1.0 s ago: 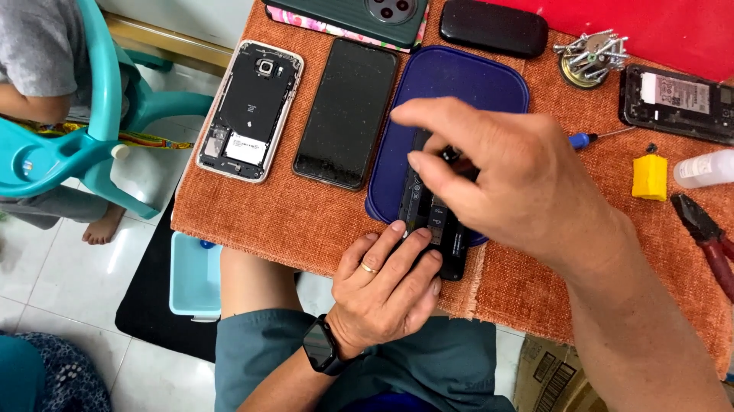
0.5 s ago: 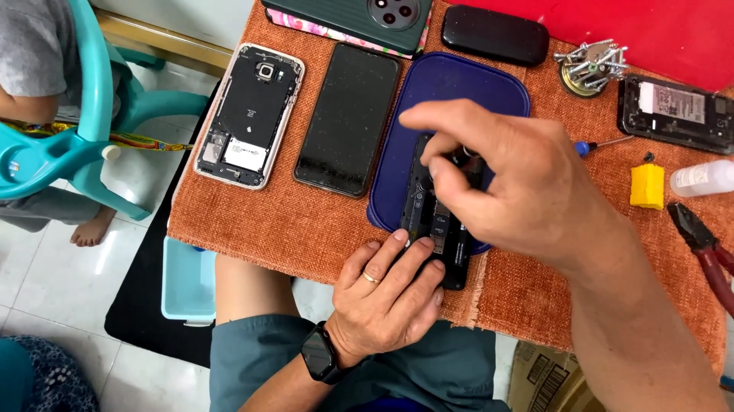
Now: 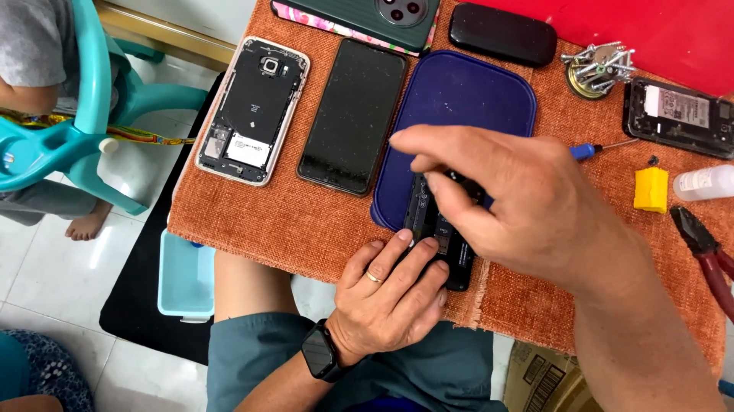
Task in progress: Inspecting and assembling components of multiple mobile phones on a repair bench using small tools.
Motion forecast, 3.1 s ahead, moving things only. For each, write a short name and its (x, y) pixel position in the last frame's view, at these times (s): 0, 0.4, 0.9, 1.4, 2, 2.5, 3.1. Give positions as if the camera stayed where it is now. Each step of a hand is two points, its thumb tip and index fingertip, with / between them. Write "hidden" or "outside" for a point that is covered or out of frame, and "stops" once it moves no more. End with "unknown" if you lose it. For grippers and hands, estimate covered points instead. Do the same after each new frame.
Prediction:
black precision screwdriver: (454, 177) (478, 212) (463, 158) (456, 163) (463, 157) (462, 159) (580, 223)
left hand: (443, 293)/(444, 266) (442, 293)/(444, 265) (441, 292)/(443, 265) (440, 290)/(440, 265) (448, 290)/(444, 265) (448, 297)/(446, 268) (444, 276)/(440, 260)
right hand: (436, 165)/(403, 141) (433, 174)/(389, 149) (429, 155)/(420, 118) (437, 159)/(408, 119) (446, 157)/(410, 113) (433, 157)/(420, 109) (579, 244)/(590, 224)

